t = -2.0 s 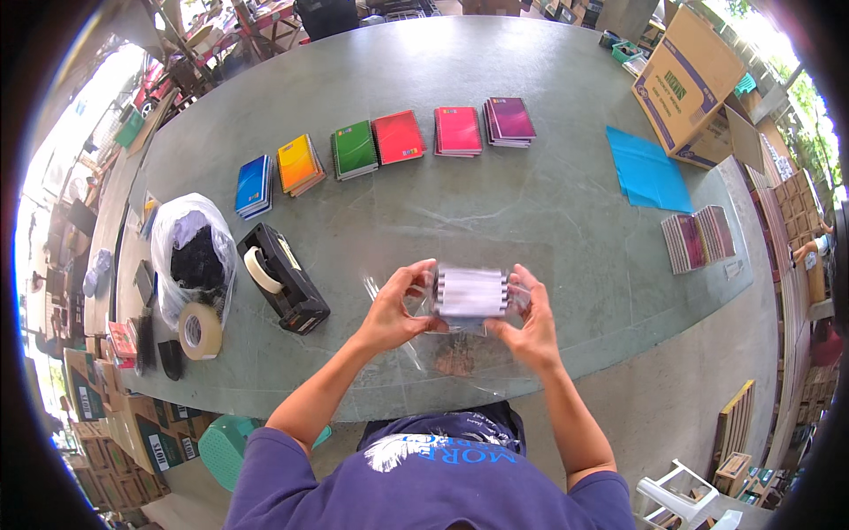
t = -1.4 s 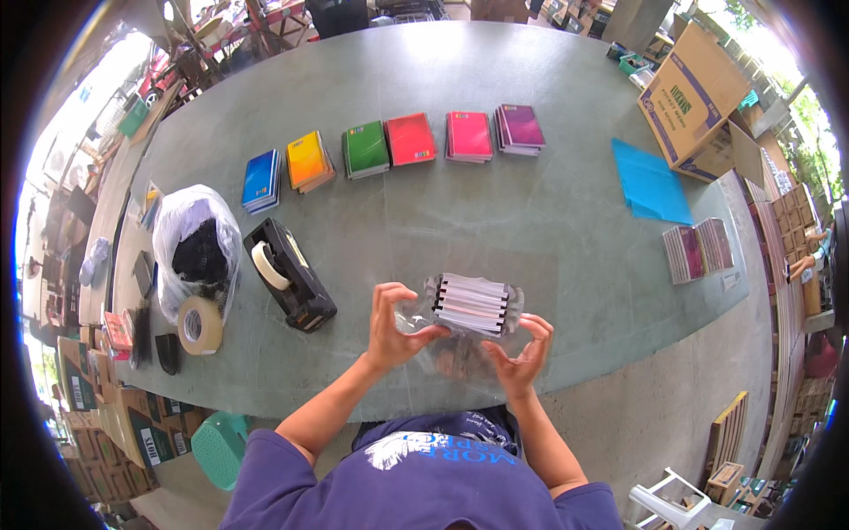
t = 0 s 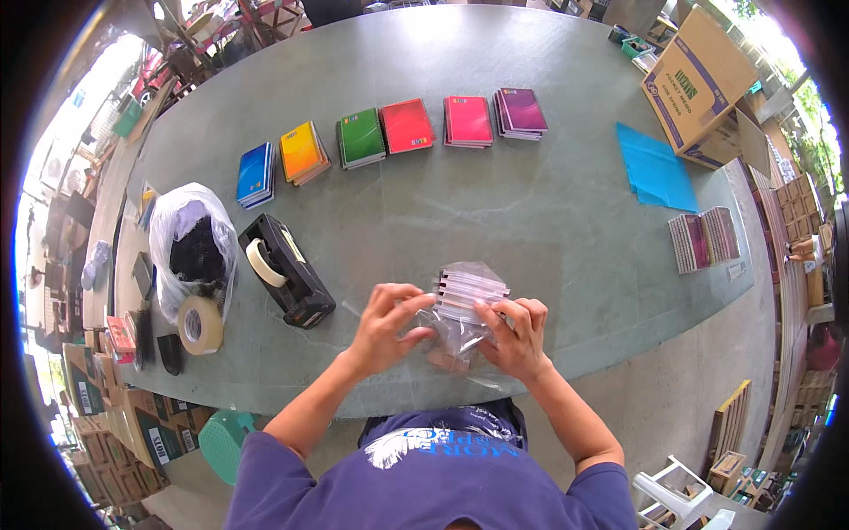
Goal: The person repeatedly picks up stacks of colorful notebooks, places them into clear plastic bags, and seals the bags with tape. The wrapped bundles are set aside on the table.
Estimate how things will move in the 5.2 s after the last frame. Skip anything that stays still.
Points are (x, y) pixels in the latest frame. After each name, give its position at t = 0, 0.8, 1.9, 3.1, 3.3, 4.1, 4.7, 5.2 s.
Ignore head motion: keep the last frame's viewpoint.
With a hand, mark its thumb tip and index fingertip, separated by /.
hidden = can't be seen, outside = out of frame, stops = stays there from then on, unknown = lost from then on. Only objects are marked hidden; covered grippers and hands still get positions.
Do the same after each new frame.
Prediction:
stack of spiral notebooks in clear plastic bag: (468, 302) (467, 310) (458, 293) (478, 299) (447, 310) (499, 325) stops
left hand: (429, 334)/(438, 301) (462, 311)/(465, 289) (271, 296)/(276, 299) (483, 356)/(471, 361) (517, 384)/(522, 365) (480, 286)/(486, 288) (465, 372)/(482, 357) (487, 326)/(486, 324)
right hand: (480, 336)/(477, 307) (489, 310)/(480, 286) (455, 310)/(447, 281) (467, 298)/(466, 233) (442, 317)/(430, 240) (530, 313)/(518, 295) (504, 341)/(517, 318) (511, 343)/(503, 327)

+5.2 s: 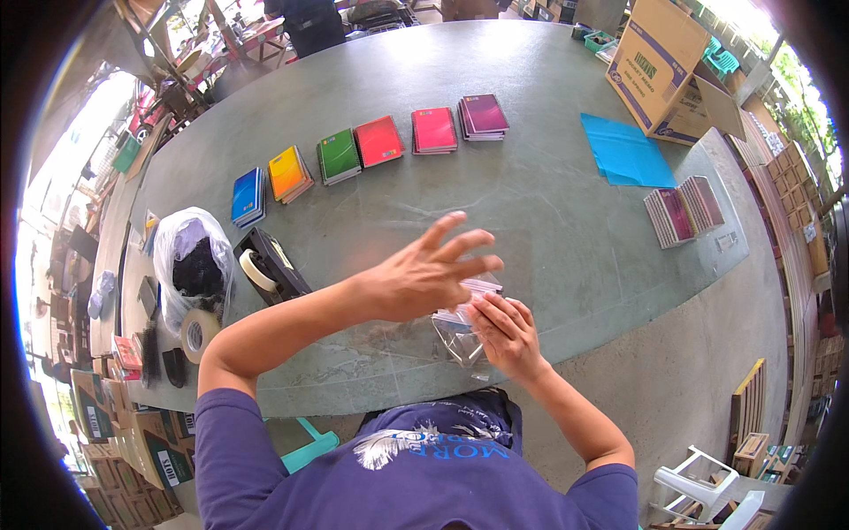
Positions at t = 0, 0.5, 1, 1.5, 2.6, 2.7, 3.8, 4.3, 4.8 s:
stack of spiral notebooks in clear plastic bag: (466, 306) (467, 307) (465, 305) (464, 311) (457, 312) (453, 313) (453, 310) (456, 306) (500, 314)
left hand: (451, 306)/(449, 303) (448, 293)/(460, 279) (460, 327)/(450, 273) (464, 301)/(464, 287) (270, 296)/(277, 303) (271, 280)/(284, 299) (410, 340)/(418, 348) (462, 324)/(445, 341) (493, 341)/(498, 287)
right hand: (483, 327)/(472, 310) (478, 333)/(470, 318) (473, 328)/(477, 317) (474, 310)/(478, 287) (470, 319)/(455, 295) (471, 316)/(456, 292) (470, 317)/(451, 292) (470, 334)/(449, 297) (520, 267)/(508, 269)

